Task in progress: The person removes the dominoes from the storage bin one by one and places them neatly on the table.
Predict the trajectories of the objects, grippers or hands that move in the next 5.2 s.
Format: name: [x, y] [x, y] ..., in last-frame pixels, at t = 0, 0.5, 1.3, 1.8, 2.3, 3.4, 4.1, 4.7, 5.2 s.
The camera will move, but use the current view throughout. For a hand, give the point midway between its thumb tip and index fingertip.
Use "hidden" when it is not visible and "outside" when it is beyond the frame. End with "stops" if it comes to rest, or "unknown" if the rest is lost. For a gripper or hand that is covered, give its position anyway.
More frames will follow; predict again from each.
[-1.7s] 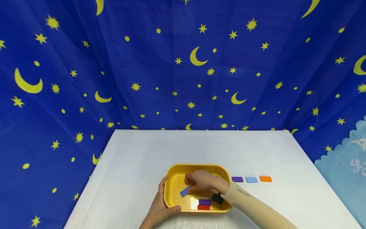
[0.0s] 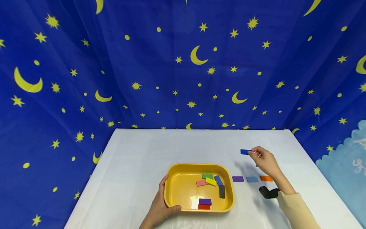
blue domino: [245, 152] [276, 166] [278, 178] [277, 179] hidden [278, 179] stops
purple domino: [205, 202] [205, 202] [205, 202] [205, 202] [205, 202] [205, 202] [205, 202] [204, 194] [203, 192]
red domino: [204, 207] [204, 207] [204, 207] [204, 207] [204, 207] [204, 207] [202, 206] [196, 197] [193, 191]
right hand: [248, 153] [281, 167] [283, 181] [283, 181] unknown

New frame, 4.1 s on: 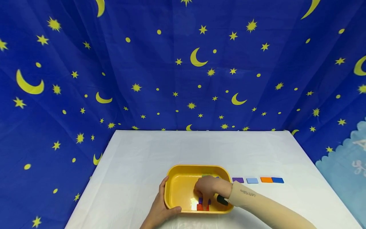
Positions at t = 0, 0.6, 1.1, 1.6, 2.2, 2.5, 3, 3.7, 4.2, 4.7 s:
purple domino: [205, 201] [204, 195] [203, 193] [199, 192] [197, 190] [196, 192] stops
red domino: [202, 207] [196, 198] [193, 192] stops
right hand: [203, 203] [197, 195] [197, 188] [198, 189] [195, 189] [195, 189] [197, 191] [200, 194] stops

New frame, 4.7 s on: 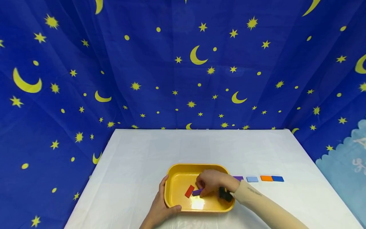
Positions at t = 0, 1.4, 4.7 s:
purple domino: [198, 192] [274, 164] [291, 179]
right hand: [200, 193] [277, 163] [289, 172]

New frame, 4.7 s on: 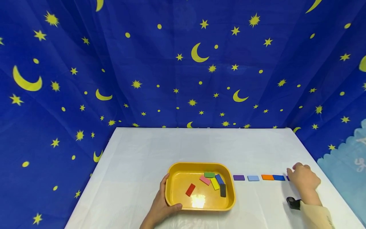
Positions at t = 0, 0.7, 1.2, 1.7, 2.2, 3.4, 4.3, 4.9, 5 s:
right hand: [290, 171] [219, 163] [192, 182] [192, 188] [191, 189] [192, 189] [193, 189] [193, 191] [194, 187]

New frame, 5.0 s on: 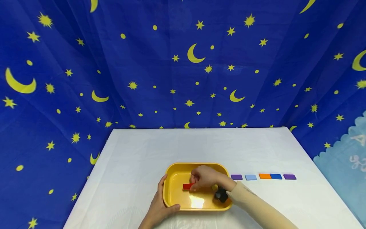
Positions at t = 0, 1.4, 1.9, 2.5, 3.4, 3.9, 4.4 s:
red domino: [188, 187] [238, 190] stops
right hand: [192, 188] [240, 190] [241, 191] [241, 190] [216, 171] [208, 181] [203, 181]

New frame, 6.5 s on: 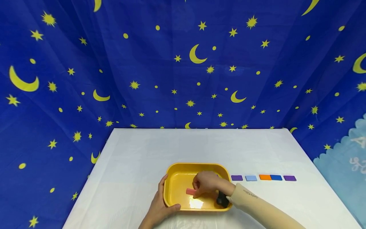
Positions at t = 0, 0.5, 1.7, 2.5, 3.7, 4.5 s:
pink domino: [192, 191] [192, 187] [253, 178] [253, 190] [253, 189] hidden
right hand: [195, 194] [194, 188] [256, 181] [258, 193] [254, 183] [215, 170]

